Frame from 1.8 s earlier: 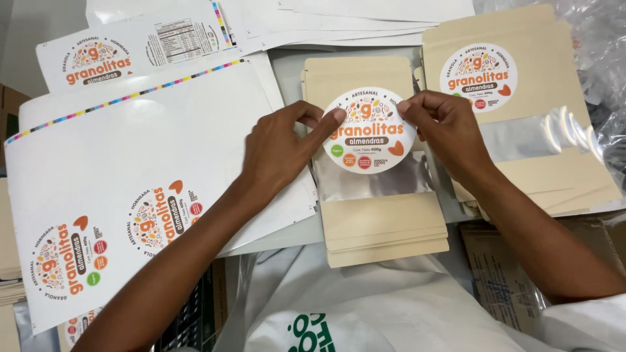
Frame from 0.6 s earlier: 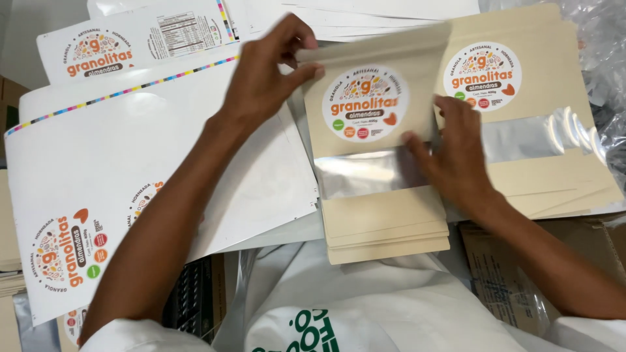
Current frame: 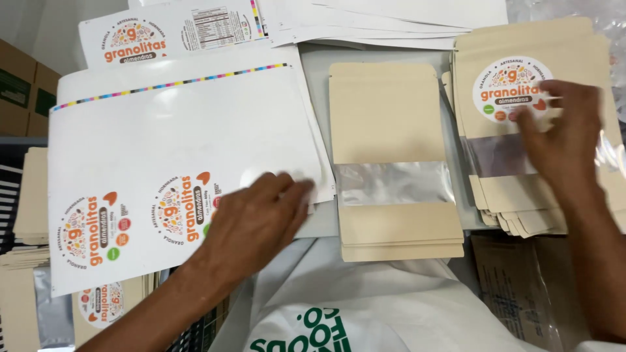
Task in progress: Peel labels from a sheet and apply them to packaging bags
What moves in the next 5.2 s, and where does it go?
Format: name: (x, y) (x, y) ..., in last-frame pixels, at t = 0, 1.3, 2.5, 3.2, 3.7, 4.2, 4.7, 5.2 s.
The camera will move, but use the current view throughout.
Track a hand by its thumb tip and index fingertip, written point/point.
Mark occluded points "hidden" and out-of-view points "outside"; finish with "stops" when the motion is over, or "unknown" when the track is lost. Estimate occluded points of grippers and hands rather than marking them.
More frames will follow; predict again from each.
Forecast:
kraft pouch with window: (391, 152) (391, 152) (391, 152) (391, 152) (391, 152) (391, 152) (457, 103) (549, 109)
round granolitas label: (513, 90) (524, 72) (524, 72) (524, 72) (524, 72) (524, 72) (524, 72) hidden
round granolitas label: (184, 208) (249, 60) outside (387, 104) (382, 117) (379, 114) (447, 66) (539, 76)
round granolitas label: (95, 232) (183, 102) (180, 92) (185, 94) (185, 94) (185, 94) (185, 94) (230, 89)
white label backing sheet: (181, 174) (229, 37) (228, 28) (217, 37) (217, 37) (217, 37) (217, 37) (262, 29)
left hand: (304, 202)/(307, 185) (288, 83)/(279, 66) outside (357, 84)/(339, 102) (352, 100)/(345, 105) (345, 87)/(335, 68) (331, 52)/(319, 18) (338, 34)/(338, 34)
right hand: (517, 111)/(542, 86) (286, 73)/(290, 84) (294, 55)/(301, 73) (421, 88)/(424, 100) (409, 103)/(417, 118) (354, 164)/(342, 128) (510, 100)/(527, 97) (396, 114)/(389, 104)

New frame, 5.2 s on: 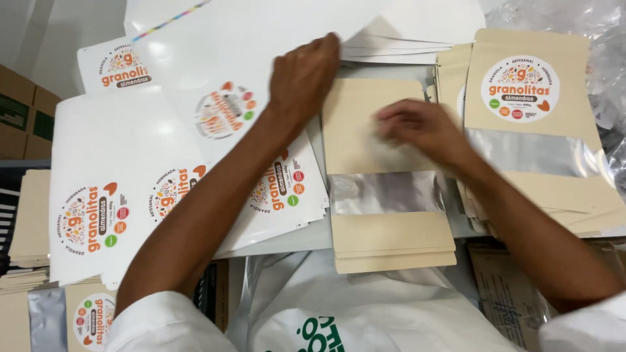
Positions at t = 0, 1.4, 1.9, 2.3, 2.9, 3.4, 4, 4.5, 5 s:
kraft pouch with window: (383, 164) (383, 164) (383, 164) (383, 164) (383, 164) (382, 148) (507, 122) stops
round granolitas label: (225, 110) (189, 3) (380, 91) (373, 136) (363, 133) (378, 123) (488, 94) stops
round granolitas label: (274, 184) (274, 184) (274, 184) (274, 184) (274, 184) (274, 184) (274, 184) (264, 165) (190, 69)
white label backing sheet: (254, 54) (352, 22) (353, 30) (353, 30) (353, 30) hidden hidden hidden hidden
white label backing sheet: (166, 166) (166, 166) (166, 166) (166, 166) (166, 166) (166, 166) (166, 166) (173, 164) (182, 163)
left hand: (326, 55)/(326, 55) outside/(194, 6) (346, 118)/(311, 54) (345, 115)/(332, 131) (337, 104)/(326, 88) (325, 87)/(316, 71) (317, 204)/(321, 196) (291, 186)/(289, 183) (181, 86)/(189, 95)
right hand: (385, 128)/(378, 119) (352, 21)/(343, 64) (414, 72)/(413, 109) (406, 121)/(410, 142) (353, 152)/(350, 116) (432, 135)/(445, 149) (361, 159)/(348, 183) (309, 186)/(306, 190) (357, 136)/(341, 153)

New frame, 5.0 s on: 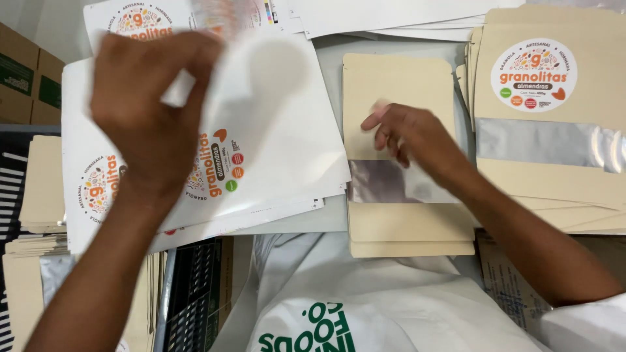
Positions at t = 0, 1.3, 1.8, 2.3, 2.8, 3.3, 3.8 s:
kraft pouch with window: (406, 147) (406, 147) (410, 140) (562, 103) (568, 119) stops
round granolitas label: (227, 17) (394, 117) (401, 111) (553, 66) (547, 94) stops
round granolitas label: (210, 163) (210, 163) (210, 163) (207, 162) (236, 143) (257, 75) (186, 21)
round granolitas label: (103, 186) (103, 186) (103, 186) (113, 186) (147, 154) (178, 126) (180, 103)
white label backing sheet: (205, 132) (205, 132) (205, 132) (197, 134) (260, 105) (247, 53) (257, 34)
left hand: (208, 44)/(215, 55) (364, 92)/(355, 68) (365, 62)/(358, 54) (325, 170)/(340, 127) (357, 100)/(347, 64) (302, 106)/(290, 92) (135, 2)/(144, 11)
right hand: (387, 114)/(367, 132) (423, 96)/(443, 106) (412, 171)/(423, 126) (623, 87)/outside (346, 189)/(335, 169) (310, 86)/(302, 106) (312, 61)/(313, 82)

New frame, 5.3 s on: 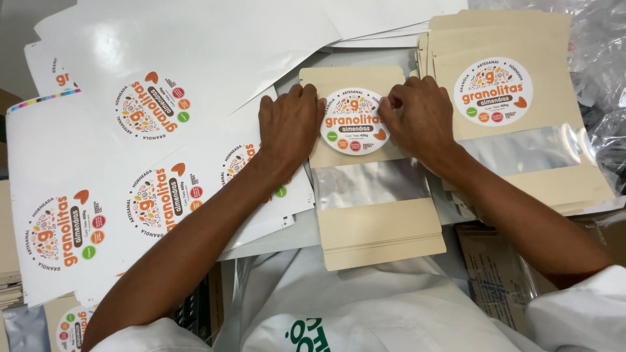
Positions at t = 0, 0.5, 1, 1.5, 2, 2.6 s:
kraft pouch with window: (368, 156) (368, 156) (375, 128) (519, 107) stops
round granolitas label: (354, 121) (348, 119) (366, 98) (508, 76) stops
round granolitas label: (153, 106) (153, 106) (153, 106) (165, 102) (241, 94) (263, 46)
white label backing sheet: (186, 54) (186, 54) (186, 54) (195, 49) (257, 33) (300, 21)
left hand: (320, 99)/(310, 105) (320, 92)/(304, 79) (319, 51)/(299, 34) (286, 79)/(274, 60) (375, 45)/(357, 9) (285, 64)/(287, 65)
right hand: (385, 102)/(395, 112) (337, 141)/(329, 106) (418, 129)/(424, 115) (557, 82)/(589, 56) (298, 93)/(291, 97) (297, 69)/(292, 74)

